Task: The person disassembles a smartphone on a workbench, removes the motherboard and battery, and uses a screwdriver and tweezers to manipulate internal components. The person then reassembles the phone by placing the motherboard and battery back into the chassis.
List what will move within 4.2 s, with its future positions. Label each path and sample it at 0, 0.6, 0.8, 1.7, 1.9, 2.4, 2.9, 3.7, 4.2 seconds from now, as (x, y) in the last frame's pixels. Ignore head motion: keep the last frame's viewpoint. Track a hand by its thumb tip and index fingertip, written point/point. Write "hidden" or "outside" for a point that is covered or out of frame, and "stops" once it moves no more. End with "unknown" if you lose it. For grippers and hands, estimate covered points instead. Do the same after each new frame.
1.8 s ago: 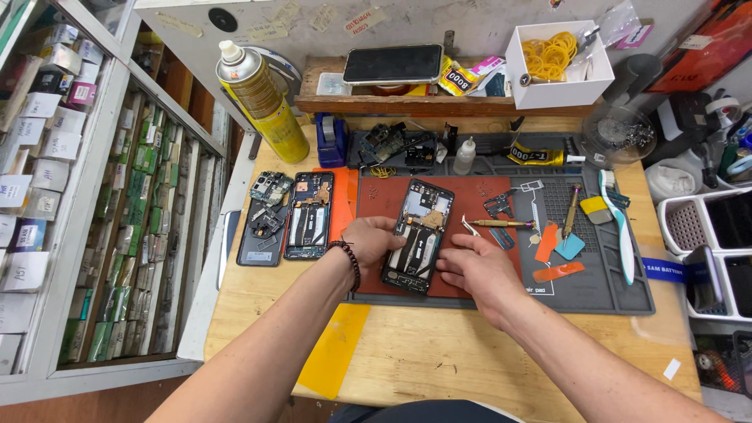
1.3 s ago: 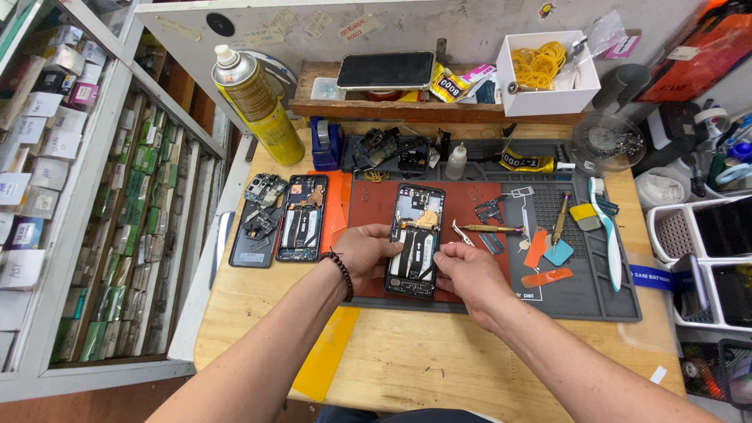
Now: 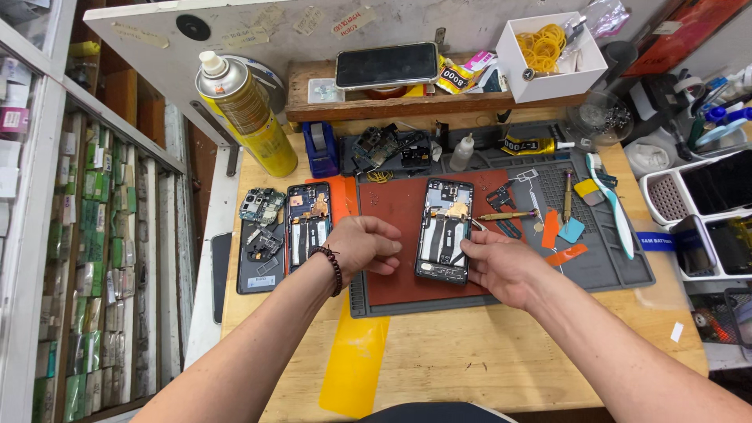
open black smartphone chassis with silver interior: (445, 230) (431, 233) (429, 231) (418, 231) (419, 234) (424, 229) (430, 225) (430, 218) (430, 218)
brass precision screwdriver: (504, 215) (504, 215) (504, 215) (504, 215) (504, 215) (504, 215) (496, 221) (493, 223) (494, 201)
curved silver tweezers: (479, 226) (479, 226) (479, 226) (480, 226) (483, 225) (485, 230) (497, 239) stops
left hand: (396, 245)/(397, 238) (362, 268)/(364, 254) (390, 250)/(387, 249) (409, 237)/(411, 235) (407, 240)/(410, 236) (416, 237)/(399, 233) (420, 232)/(401, 226) (449, 212)/(449, 217) (415, 224)/(413, 231)
right hand: (463, 241)/(453, 237) (450, 242)/(445, 239) (450, 241)/(444, 238) (477, 241)/(486, 226) (487, 238)/(492, 230) (490, 240)/(495, 230) (503, 226)/(502, 213) (488, 227)/(488, 219) (490, 185)/(487, 188)

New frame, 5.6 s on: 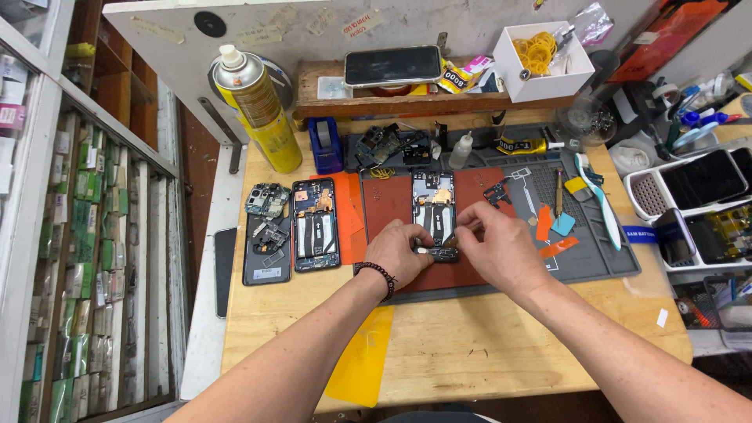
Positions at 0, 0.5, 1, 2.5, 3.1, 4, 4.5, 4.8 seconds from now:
open black smartphone chassis with silver interior: (435, 216) (431, 213) (431, 207) stops
brass precision screwdriver: (466, 230) (462, 228) (429, 225) (432, 225) (443, 220) (448, 216) (455, 215) (469, 210)
left hand: (431, 261)/(427, 248) (428, 259)/(414, 239) (433, 253)/(422, 241) (430, 259)/(418, 236) (442, 270)/(418, 231) (436, 245)/(430, 232) (426, 238)/(422, 239) (368, 202)/(368, 201)
right hand: (460, 229)/(464, 223) (456, 225)/(461, 221) (437, 228)/(433, 220) (432, 234)/(438, 226) (443, 226)/(439, 217) (448, 220)/(441, 210) (452, 218)/(449, 209) (463, 207)/(462, 203)

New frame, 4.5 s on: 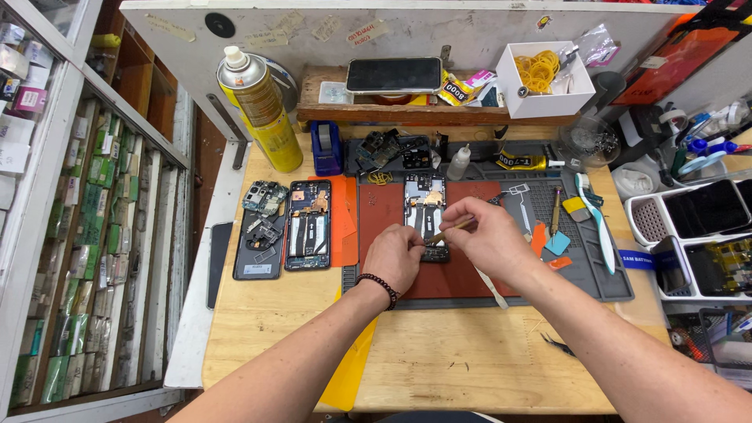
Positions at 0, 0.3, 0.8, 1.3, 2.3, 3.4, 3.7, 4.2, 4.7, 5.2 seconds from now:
brass precision screwdriver: (450, 229) (465, 225) (468, 232) (475, 238) (443, 237) (439, 236) (437, 233) (440, 236) (461, 232) (460, 226)
left hand: (421, 250)/(417, 250) (366, 209)/(367, 207) (360, 203)/(359, 197) (425, 269)/(419, 243) (429, 261)/(410, 246) (429, 259)/(408, 249) (428, 261)/(407, 253) (429, 258)/(408, 249) (430, 260)/(408, 252) (422, 245)/(419, 234)
right hand: (447, 232)/(445, 222) (458, 222)/(459, 217) (463, 230)/(464, 225) (471, 239)/(466, 225) (446, 246)/(451, 232) (446, 236)/(434, 228) (442, 238)/(437, 226) (449, 238)/(438, 232) (463, 236)/(451, 226) (457, 223)/(457, 208)

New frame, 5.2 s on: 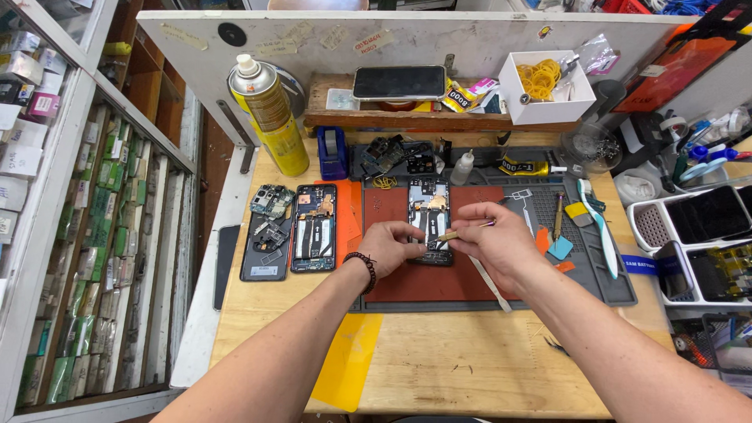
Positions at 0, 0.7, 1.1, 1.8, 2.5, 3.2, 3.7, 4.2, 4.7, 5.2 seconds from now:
brass precision screwdriver: (463, 231) (482, 236) (490, 239) (483, 232) (482, 238) (481, 236) (468, 238) (455, 241) (441, 243) (444, 238)
left hand: (425, 250)/(423, 239) (374, 209)/(370, 209) (373, 211)/(372, 208) (393, 222)/(392, 215) (428, 268)/(414, 216) stops
right hand: (461, 229)/(461, 214) (478, 229)/(481, 220) (486, 233)/(487, 223) (474, 226)/(478, 213) (476, 240)/(470, 225) (472, 230)/(474, 223) (456, 238)/(446, 226) (446, 242)/(457, 230) (445, 239)/(440, 236) (454, 232)/(433, 222)

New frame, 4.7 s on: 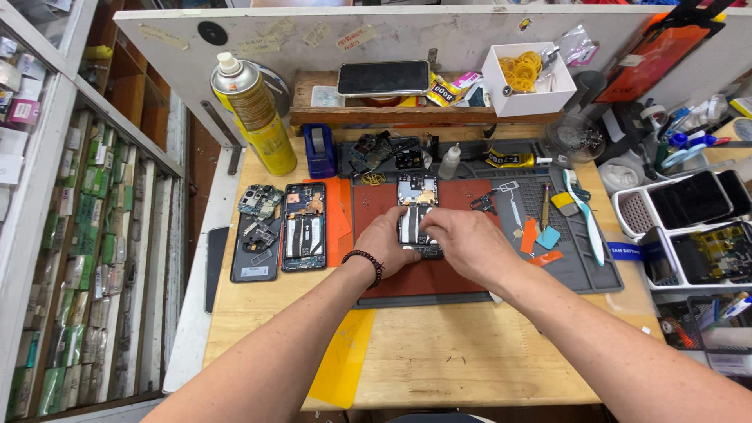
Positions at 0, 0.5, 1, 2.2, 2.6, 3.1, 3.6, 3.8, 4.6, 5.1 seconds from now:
brass precision screwdriver: (430, 236) (432, 231) (431, 234) (460, 218) (449, 230) (482, 227) (475, 231) (466, 232) (440, 235) (401, 235)
left hand: (418, 259)/(402, 208) (417, 260)/(403, 210) (418, 260)/(403, 209) (418, 246)/(412, 238) (412, 243)/(410, 242) (359, 204)/(361, 198) (356, 203)/(357, 196) (361, 208)/(363, 203) (405, 250)/(396, 239) (405, 249)/(397, 239)
right hand: (433, 232)/(429, 229) (442, 224)/(421, 216) (441, 228)/(425, 217) (457, 215)/(454, 199) (448, 227)/(448, 212) (480, 221)/(480, 210) (471, 224)/(471, 212) (462, 227)/(458, 216) (430, 233)/(431, 223) (419, 244)/(397, 235)

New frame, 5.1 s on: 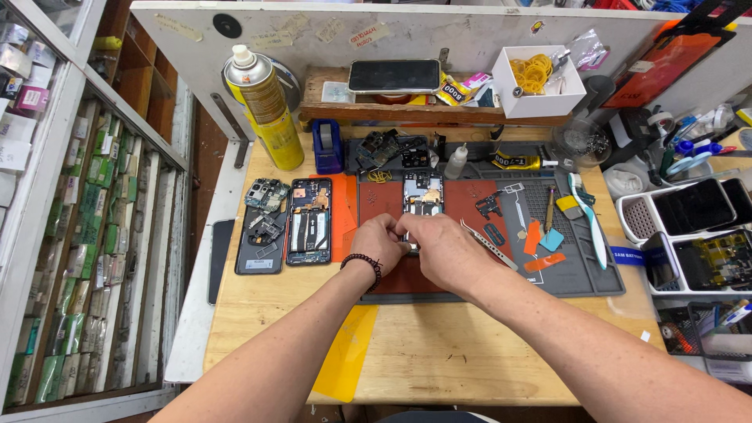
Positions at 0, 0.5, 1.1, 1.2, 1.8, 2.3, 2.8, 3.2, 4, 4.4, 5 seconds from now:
brass precision screwdriver: (407, 234) (410, 230) (409, 230) (407, 232) (421, 230) (435, 228) (435, 225) (433, 226) hidden hidden hidden
left hand: (409, 249)/(401, 239) (409, 249)/(400, 236) (411, 247)/(401, 241) (409, 246)/(401, 239) (401, 250)/(410, 242) (408, 255)/(410, 244) (398, 234)/(402, 234) (399, 234)/(403, 234) (379, 207)/(373, 211) (383, 207)/(367, 206) (375, 206)/(367, 209)
right hand: (425, 244)/(403, 234) (415, 222)/(408, 215) (414, 234)/(405, 233) (410, 227)/(401, 226) (428, 229)/(423, 222) (440, 231)/(428, 221) (427, 227)/(428, 219) (425, 230)/(425, 222) (410, 237)/(402, 228) (413, 229)/(419, 230) (413, 229)/(417, 231)

